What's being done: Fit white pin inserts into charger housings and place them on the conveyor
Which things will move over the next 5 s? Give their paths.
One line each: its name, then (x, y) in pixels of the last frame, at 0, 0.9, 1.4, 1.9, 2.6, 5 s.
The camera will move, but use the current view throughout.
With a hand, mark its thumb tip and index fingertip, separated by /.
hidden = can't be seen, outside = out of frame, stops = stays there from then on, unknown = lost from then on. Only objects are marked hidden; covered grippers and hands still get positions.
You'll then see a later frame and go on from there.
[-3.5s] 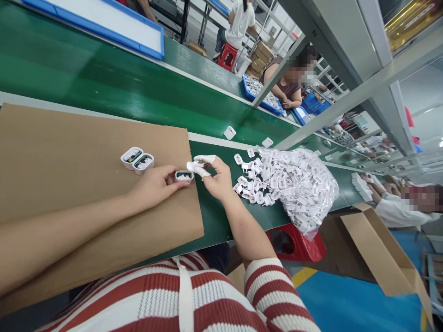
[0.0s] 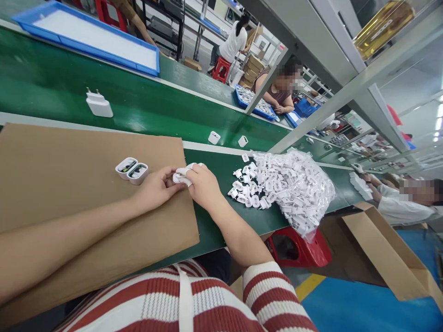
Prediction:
white charger housing: (180, 179) (169, 122) (145, 120) (145, 120) (145, 120) hidden
white charger housing: (215, 137) (215, 137) (205, 128) (207, 162) (178, 187) (105, 109)
white pin insert: (181, 175) (171, 116) (142, 111) (142, 111) (142, 111) hidden
white pin insert: hidden (238, 172) (214, 164) (211, 161) (192, 171) (102, 99)
left hand: (186, 183)/(183, 175) (170, 128)/(159, 119) (202, 134)/(181, 123) (185, 157)/(194, 148) (181, 188)/(184, 177) unknown
right hand: (189, 178)/(178, 174) (238, 173)/(236, 167) (213, 169)/(210, 160) (208, 164)/(210, 155) (197, 174)/(189, 165) (230, 164)/(229, 157)

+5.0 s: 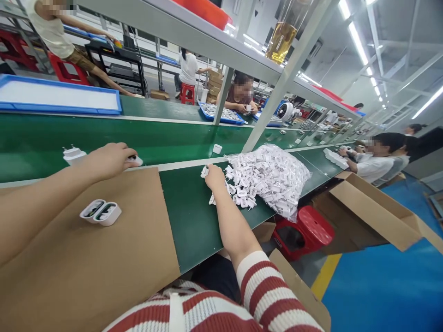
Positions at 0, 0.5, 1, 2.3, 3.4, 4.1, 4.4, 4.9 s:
white charger housing: hidden (152, 208) (148, 209) (91, 164) outside stops
white charger housing: (108, 214) (108, 214) (108, 214) (108, 214) (142, 210) (143, 212) stops
white pin insert: (205, 172) (165, 190) (145, 205) (82, 159) outside stops
white pin insert: hidden hidden hidden (182, 186) (159, 201) (166, 206) (150, 205) (143, 211)
right hand: (207, 176)/(205, 169) (171, 188)/(174, 185) (166, 200)/(158, 196) (183, 191)/(178, 184) (152, 201)/(158, 197) (161, 209)/(162, 201) (149, 206)/(149, 197) (145, 211)/(138, 210)

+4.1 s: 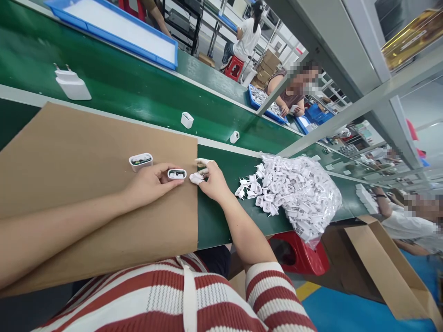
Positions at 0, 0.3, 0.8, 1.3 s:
white pin insert: (197, 177) (188, 172) (179, 174) (181, 173)
right hand: (192, 178)/(194, 171) (188, 173)/(188, 163) (181, 176)/(175, 172) (185, 176)/(177, 174)

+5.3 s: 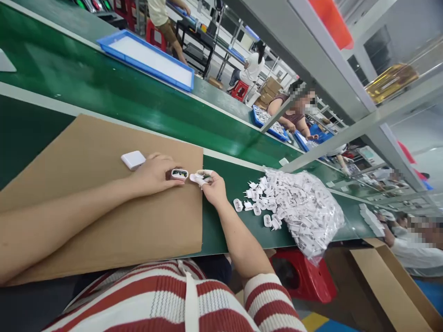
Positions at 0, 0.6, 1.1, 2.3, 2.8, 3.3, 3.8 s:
white charger housing: (162, 169) (162, 169) (162, 169) (162, 169) (173, 179) stops
white charger housing: hidden (185, 174) (186, 173) (167, 119) (141, 113) stops
white pin insert: (198, 178) (202, 167) (188, 169) (168, 115) (140, 106) stops
white pin insert: hidden hidden hidden (236, 192) (201, 174) (200, 177) (199, 185)
right hand: (193, 178)/(197, 173) (200, 174)/(202, 169) (194, 181)/(183, 175) (230, 192)/(231, 182) (198, 172)/(199, 168) (197, 177)/(199, 169) (196, 184)/(198, 168)

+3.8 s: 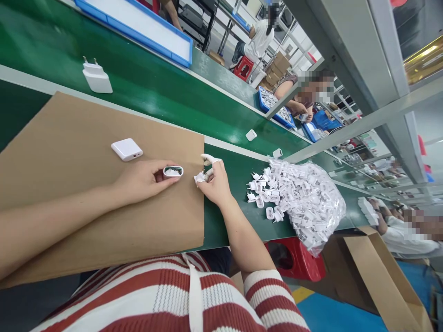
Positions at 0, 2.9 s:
white charger housing: (173, 172) (117, 86)
white charger housing: (127, 148) (163, 155)
white pin insert: (201, 178) (113, 75)
left hand: (178, 178)/(177, 169) (175, 165)/(168, 141)
right hand: (197, 177)/(199, 159) (227, 190)/(224, 177)

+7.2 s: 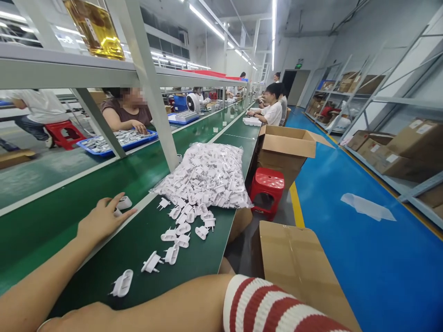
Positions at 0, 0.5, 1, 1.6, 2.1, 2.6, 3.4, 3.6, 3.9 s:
white charger housing: hidden (77, 243) outside outside outside outside outside outside outside

